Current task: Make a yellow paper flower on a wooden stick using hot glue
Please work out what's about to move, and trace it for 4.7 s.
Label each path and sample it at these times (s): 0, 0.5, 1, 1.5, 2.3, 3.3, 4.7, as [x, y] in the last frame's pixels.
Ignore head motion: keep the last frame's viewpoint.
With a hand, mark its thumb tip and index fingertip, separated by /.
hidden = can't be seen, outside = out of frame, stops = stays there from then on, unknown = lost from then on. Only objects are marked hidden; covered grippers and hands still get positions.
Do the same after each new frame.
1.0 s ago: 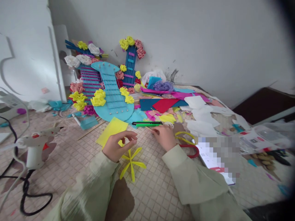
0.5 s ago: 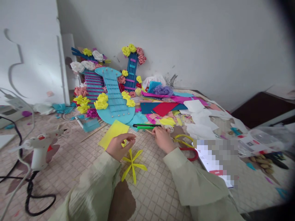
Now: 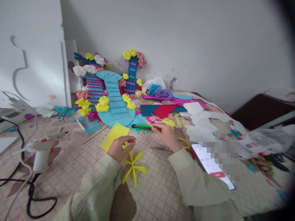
yellow paper flower: [133, 166] [133, 166] [133, 166] [141, 160] [144, 150] [142, 156] [141, 153]
wooden stick: [153, 126] [166, 130] [152, 138] [144, 149] [155, 142] [155, 149] [152, 141]
left hand: [135, 143]/[136, 140] [127, 147]/[132, 145] [120, 164]/[128, 153] [138, 149]/[137, 142] [125, 137]/[126, 135] [144, 164]/[147, 152] [143, 150]/[141, 149]
right hand: [154, 127]/[152, 125] [174, 120]/[171, 120] [149, 140]/[149, 142] [139, 162]/[140, 153] [147, 151]/[149, 150] [147, 157]/[147, 157] [144, 151]/[144, 149]

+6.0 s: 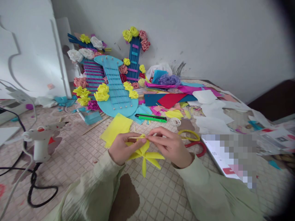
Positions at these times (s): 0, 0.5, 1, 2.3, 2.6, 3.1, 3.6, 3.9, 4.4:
right hand: [156, 140]/[144, 140] [150, 140]/[147, 137] [151, 140]/[148, 139] [151, 142]/[147, 137] [152, 141]/[147, 140] [152, 142]/[147, 142] [150, 143]/[146, 136] [149, 143]/[146, 136] [151, 141]/[149, 135]

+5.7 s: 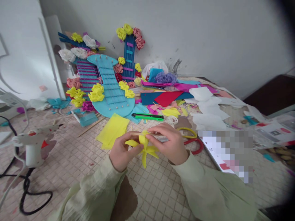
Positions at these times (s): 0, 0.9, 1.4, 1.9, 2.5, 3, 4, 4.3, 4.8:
yellow paper flower: [144, 147] [141, 148] [141, 150] [142, 151] [141, 151] [140, 148] [140, 144] [140, 139] [140, 137]
left hand: [145, 145]/[144, 138] [142, 138]/[140, 137] [142, 137]/[141, 138] [144, 140]/[142, 141] [143, 140]/[141, 138] [142, 139]/[140, 137] [141, 139]/[139, 133] [142, 140]/[137, 128] [141, 141]/[136, 126]
right hand: [150, 136]/[148, 133] [146, 140]/[143, 132] [147, 140]/[145, 137] [147, 139]/[144, 138] [147, 140]/[146, 139] [148, 140]/[144, 132] [147, 139]/[144, 133] [148, 137]/[147, 134] [149, 135]/[148, 133]

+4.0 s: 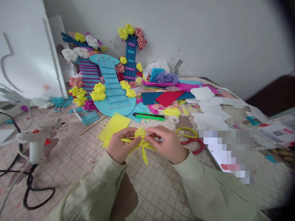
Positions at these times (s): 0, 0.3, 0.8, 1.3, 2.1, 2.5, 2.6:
yellow paper flower: [142, 142] [141, 138] stops
left hand: [143, 138]/[140, 132] [143, 139]/[138, 126] [143, 140]/[137, 124] [139, 136]/[136, 125] [139, 136]/[135, 127] [140, 136]/[136, 127] [140, 135]/[137, 129]
right hand: [148, 138]/[145, 132] [150, 136]/[148, 133] [150, 134]/[149, 132] [148, 135]/[147, 134] [147, 136]/[145, 136] [147, 137]/[144, 137] [147, 138]/[143, 138]

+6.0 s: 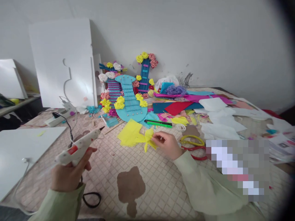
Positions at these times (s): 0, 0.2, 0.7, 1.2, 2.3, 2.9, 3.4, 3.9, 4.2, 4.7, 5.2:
white hot glue gun: hidden [91, 159] [138, 163] [139, 162] [136, 161] [136, 160] [132, 159] [132, 161] [106, 149] [80, 135] [83, 135]

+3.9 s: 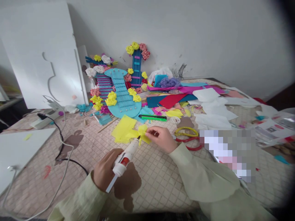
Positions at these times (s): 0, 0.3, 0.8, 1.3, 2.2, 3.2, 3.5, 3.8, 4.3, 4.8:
white hot glue gun: [126, 158] [97, 148] [68, 136] [72, 136] stops
left hand: [124, 161]/[123, 153] [102, 152]/[105, 150] [83, 136]/[77, 140] [81, 160]/[65, 145] [143, 139]/[143, 136] [141, 138]/[141, 136] [141, 138]/[140, 135] [140, 139]/[140, 134] [141, 139]/[141, 134] [139, 135]/[138, 134]

